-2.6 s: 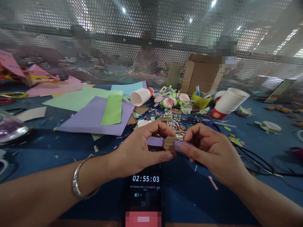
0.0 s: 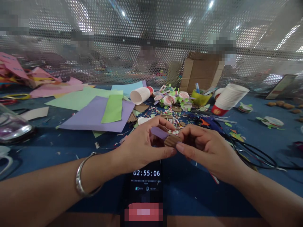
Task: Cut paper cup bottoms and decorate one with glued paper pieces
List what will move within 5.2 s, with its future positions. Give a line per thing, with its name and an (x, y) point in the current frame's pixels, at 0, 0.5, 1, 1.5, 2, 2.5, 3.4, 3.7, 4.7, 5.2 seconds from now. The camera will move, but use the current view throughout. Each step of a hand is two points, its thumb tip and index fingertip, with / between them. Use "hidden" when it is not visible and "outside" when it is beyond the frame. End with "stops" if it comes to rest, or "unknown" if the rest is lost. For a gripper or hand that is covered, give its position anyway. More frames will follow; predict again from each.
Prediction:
purple paper strip with cardboard piece: (169, 138) (166, 136) (165, 143) (168, 139) (161, 123) (159, 132) (157, 134) (157, 134) (157, 134) (150, 134)
white paper cup bottom: (144, 120) (144, 120) hidden hidden hidden hidden (149, 121) (170, 123) (147, 109) (147, 110)
left hand: (179, 158)/(173, 132) (182, 151)/(170, 133) (174, 146)/(166, 138) (164, 120)/(163, 129) (157, 121)/(156, 116) (156, 129)/(156, 120) (151, 121)/(148, 122) (163, 130)/(163, 132) (156, 119)/(144, 102) (155, 119)/(146, 102)
right hand: (175, 144)/(179, 146) (174, 145)/(177, 145) (179, 136)/(179, 139) (182, 133)/(183, 133) (191, 124)/(192, 125) (187, 131)/(187, 131) (183, 136)/(184, 138) (182, 135)/(181, 130) (169, 136)/(168, 132) (156, 138)/(157, 132)

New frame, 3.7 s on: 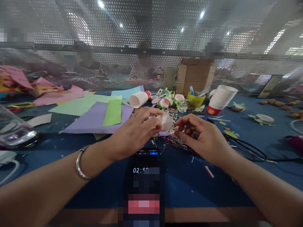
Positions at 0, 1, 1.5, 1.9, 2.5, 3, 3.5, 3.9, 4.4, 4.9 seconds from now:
purple paper strip with cardboard piece: (164, 134) (164, 134) (147, 134) (161, 122) (156, 125) (156, 121) (153, 128) (153, 122) (153, 123) (154, 120)
white paper cup bottom: (165, 122) (141, 110) (142, 111) (143, 110) (149, 121) (152, 122) (156, 127) (154, 123) stops
left hand: (159, 128)/(159, 131) (152, 119)/(141, 104) (151, 119)/(142, 104) (152, 120)/(140, 102) (161, 138)/(154, 107) (160, 134)/(151, 104) (162, 142)/(158, 109) (162, 134)/(154, 105) (163, 135)/(155, 106) (160, 130)/(150, 102)
right hand: (176, 133)/(176, 128) (165, 135)/(164, 132) (154, 137)/(154, 133) (166, 129)/(166, 121) (163, 132)/(161, 122) (166, 123)/(164, 119) (164, 127)/(163, 122) (165, 123)/(165, 121) stops

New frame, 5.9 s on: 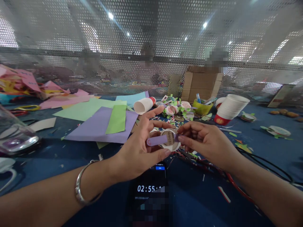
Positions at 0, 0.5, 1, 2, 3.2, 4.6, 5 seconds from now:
purple paper strip with cardboard piece: (167, 138) (167, 133) (167, 134) (152, 115) (162, 121) (162, 138) (160, 140)
white paper cup bottom: (169, 140) (168, 135) (170, 136) (153, 120) (162, 127) (164, 134) (162, 137)
white paper cup bottom: hidden hidden hidden (149, 135) (170, 145) (176, 142) (174, 140)
left hand: (175, 152)/(162, 111) (173, 147)/(158, 109) (173, 147)/(159, 107) (155, 122)/(142, 100) (166, 127)/(156, 105) (174, 152)/(170, 125) (176, 153)/(167, 124)
right hand: (176, 137)/(176, 136) (179, 134)/(177, 132) (179, 137)/(178, 132) (167, 138)/(165, 136) (177, 145)/(180, 148) (183, 135)/(177, 131) (173, 146)/(171, 129)

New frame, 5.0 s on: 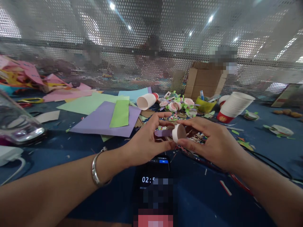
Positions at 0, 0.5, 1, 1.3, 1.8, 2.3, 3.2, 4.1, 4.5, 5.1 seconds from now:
purple paper strip with cardboard piece: (165, 133) (166, 137) (166, 139) (167, 141) (168, 142) (169, 141) (170, 142) hidden hidden hidden
white paper cup bottom: (167, 131) (167, 135) (167, 142) (168, 144) (172, 148) (173, 146) (174, 144) (168, 141) (169, 130) (172, 128)
white paper cup bottom: (179, 133) (179, 138) (179, 141) (179, 144) (181, 147) (182, 144) (182, 146) (175, 147) (172, 136) (176, 135)
left hand: (181, 146)/(172, 118) (179, 150)/(175, 119) (181, 155)/(175, 118) (181, 154)/(176, 120) (179, 161)/(179, 124) (183, 159)/(182, 126) (181, 157)/(181, 128) (178, 146)/(174, 128) (177, 135)/(170, 125) (180, 134)/(172, 126)
right hand: (178, 139)/(176, 123) (180, 144)/(174, 125) (181, 151)/(170, 130) (180, 153)/(169, 134) (182, 157)/(174, 138) (183, 153)/(174, 133) (183, 157)/(172, 134) (177, 155)/(168, 135) (184, 140)/(175, 129) (188, 137)/(177, 128)

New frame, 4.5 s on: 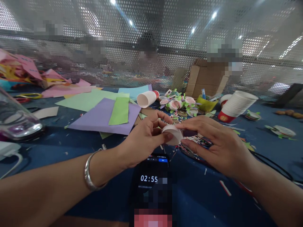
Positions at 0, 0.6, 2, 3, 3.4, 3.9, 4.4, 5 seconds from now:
purple paper strip with cardboard piece: hidden hidden (184, 115) (186, 120) (190, 124) (196, 130) (195, 135) (183, 113)
white paper cup bottom: (169, 129) (173, 127) (174, 130) (174, 134) (174, 136) (177, 131) (176, 131) (170, 125)
white paper cup bottom: (173, 136) (176, 134) (182, 130) (181, 134) (181, 137) (181, 135) (178, 138) (178, 127)
left hand: (177, 134)/(171, 124) (180, 133)/(172, 124) (187, 140)/(180, 122) (177, 144)/(184, 128) (181, 149)/(186, 129) (176, 142)/(190, 122) (182, 140)/(181, 132) (185, 134)/(165, 129)
right hand: (185, 140)/(176, 128) (189, 136)/(178, 127) (183, 135)/(189, 103) (179, 141)/(178, 120) (178, 142)/(178, 120) (181, 138)/(183, 124) (180, 138)/(183, 134) (176, 141)/(188, 123)

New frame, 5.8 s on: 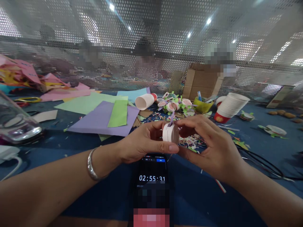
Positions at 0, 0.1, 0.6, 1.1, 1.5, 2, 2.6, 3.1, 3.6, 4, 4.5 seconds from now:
purple paper strip with cardboard piece: (172, 119) (173, 118) (174, 124) (174, 123) (174, 125) (172, 143) (166, 150) (169, 150) (170, 152) (169, 153) (162, 148)
left hand: (180, 150)/(181, 137) (179, 145)/(174, 136) (176, 142)/(167, 136) (178, 144)/(167, 137) (176, 145)/(168, 137) (174, 122)/(174, 130) (172, 121)/(175, 139) (176, 132)/(175, 130) (176, 132)/(173, 134) (176, 132)/(173, 136) (166, 127)/(173, 137)

